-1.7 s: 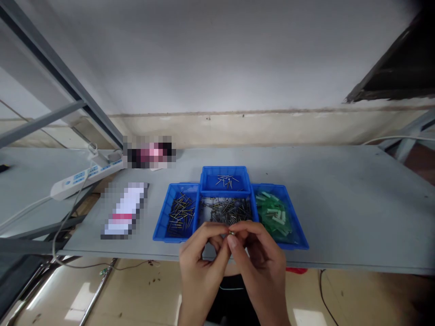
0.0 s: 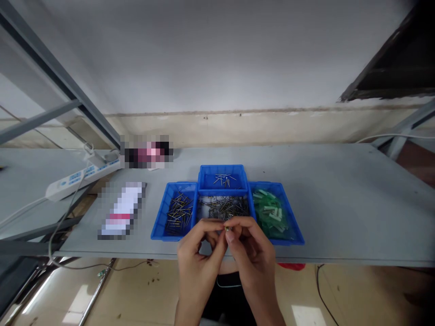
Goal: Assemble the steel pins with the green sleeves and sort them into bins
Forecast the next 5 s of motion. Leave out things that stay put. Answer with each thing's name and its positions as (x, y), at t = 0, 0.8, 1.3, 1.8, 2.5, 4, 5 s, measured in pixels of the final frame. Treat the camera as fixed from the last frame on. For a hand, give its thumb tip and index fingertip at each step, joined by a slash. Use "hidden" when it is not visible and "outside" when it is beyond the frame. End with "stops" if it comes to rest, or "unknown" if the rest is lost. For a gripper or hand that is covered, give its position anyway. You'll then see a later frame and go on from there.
small steel pin: (228, 228) (227, 228) (227, 228) (226, 227) (226, 228) (178, 214) (227, 230)
left hand: (224, 229)/(227, 234) (224, 230)/(227, 235) (223, 230)/(228, 234) (224, 230)/(227, 234) (224, 231)/(225, 232) (175, 219)/(176, 215) (223, 232)/(229, 233)
right hand: (229, 229)/(226, 229) (228, 230)/(225, 229) (228, 230)/(225, 230) (228, 229)/(224, 231) (229, 228)/(222, 230) (213, 225)/(207, 219) (236, 233)/(229, 226)

